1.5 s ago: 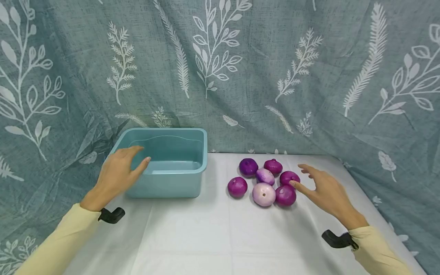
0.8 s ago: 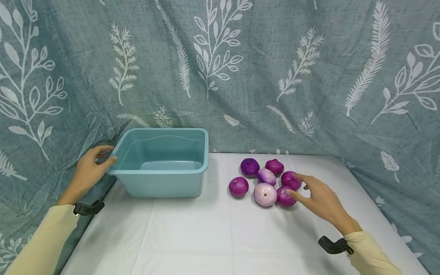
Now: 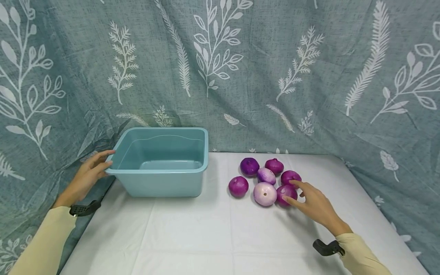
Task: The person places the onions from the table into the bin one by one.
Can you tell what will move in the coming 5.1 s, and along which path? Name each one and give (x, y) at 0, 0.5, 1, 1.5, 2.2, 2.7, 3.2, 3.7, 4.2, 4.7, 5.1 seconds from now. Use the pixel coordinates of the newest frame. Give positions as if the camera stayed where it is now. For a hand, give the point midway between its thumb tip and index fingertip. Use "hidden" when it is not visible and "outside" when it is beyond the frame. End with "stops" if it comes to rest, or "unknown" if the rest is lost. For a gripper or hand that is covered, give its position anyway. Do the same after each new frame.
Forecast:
magenta onion: (287, 196) (286, 194) (287, 194) (290, 191) (279, 176) (260, 168) (241, 161) (219, 154) (206, 152) (189, 162) (189, 162)
right hand: (290, 188) (288, 189) (288, 190) (292, 188) (283, 175) (263, 167) (245, 161) (223, 154) (212, 151) (207, 153) (226, 161)

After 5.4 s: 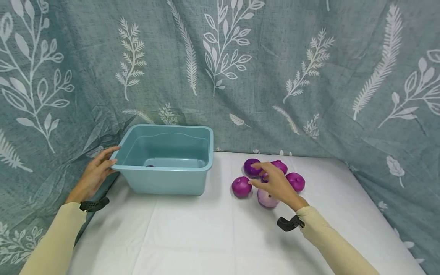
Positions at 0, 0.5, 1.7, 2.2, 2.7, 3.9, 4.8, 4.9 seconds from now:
large pale pink onion: (267, 198) (267, 198) (268, 193) (266, 193) (269, 185) (239, 162) (217, 151) (216, 150)
right hand: (254, 173) (272, 185) (271, 194) (270, 192) (272, 186) (245, 162) (224, 151) (223, 151)

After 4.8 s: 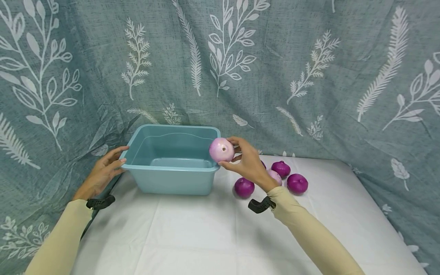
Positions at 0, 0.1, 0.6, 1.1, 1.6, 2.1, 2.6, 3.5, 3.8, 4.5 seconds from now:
large pale pink onion: (221, 150) (220, 150) (212, 150) (191, 156) (168, 163) stops
right hand: (228, 151) (226, 151) (218, 151) (228, 156) (245, 168) (249, 178) (249, 182) (248, 184) (248, 185) (250, 178)

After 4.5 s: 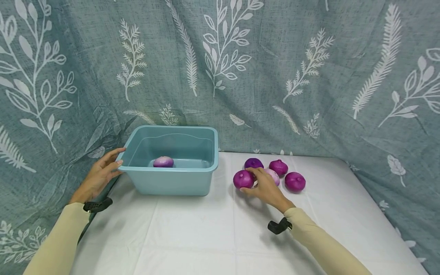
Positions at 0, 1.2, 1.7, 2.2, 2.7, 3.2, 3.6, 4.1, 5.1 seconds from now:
magenta onion: (243, 180) (233, 159) (228, 154) (219, 149) (206, 152) (177, 167) stops
right hand: (247, 178) (239, 158) (235, 153) (226, 149) (216, 151) (225, 155) (250, 161) (280, 172) (296, 178)

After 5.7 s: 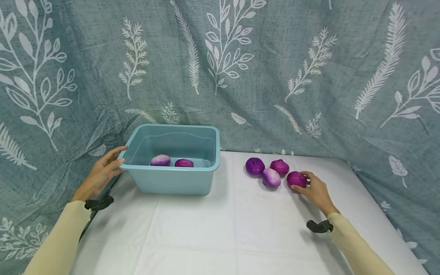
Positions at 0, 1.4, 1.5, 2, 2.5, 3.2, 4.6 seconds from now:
magenta onion: (297, 181) (296, 176) (296, 175) (287, 170) (276, 165) (259, 160) (228, 149)
right hand: (298, 177) (300, 174) (298, 172) (290, 168) (279, 163) (263, 158) (234, 149)

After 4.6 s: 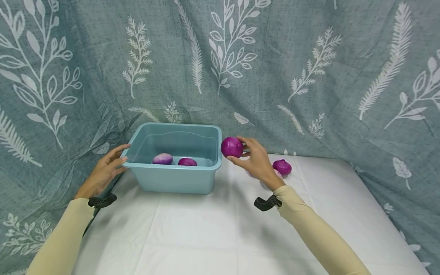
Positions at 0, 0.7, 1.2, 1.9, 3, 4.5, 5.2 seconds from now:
magenta onion: (232, 147) (215, 147) hidden hidden hidden hidden hidden
small purple and white onion: (277, 174) (277, 174) (277, 174) (277, 174) (274, 178) (276, 175) (268, 168)
right hand: (237, 148) (222, 148) (230, 150) (268, 166) (278, 172) (279, 171) (272, 166)

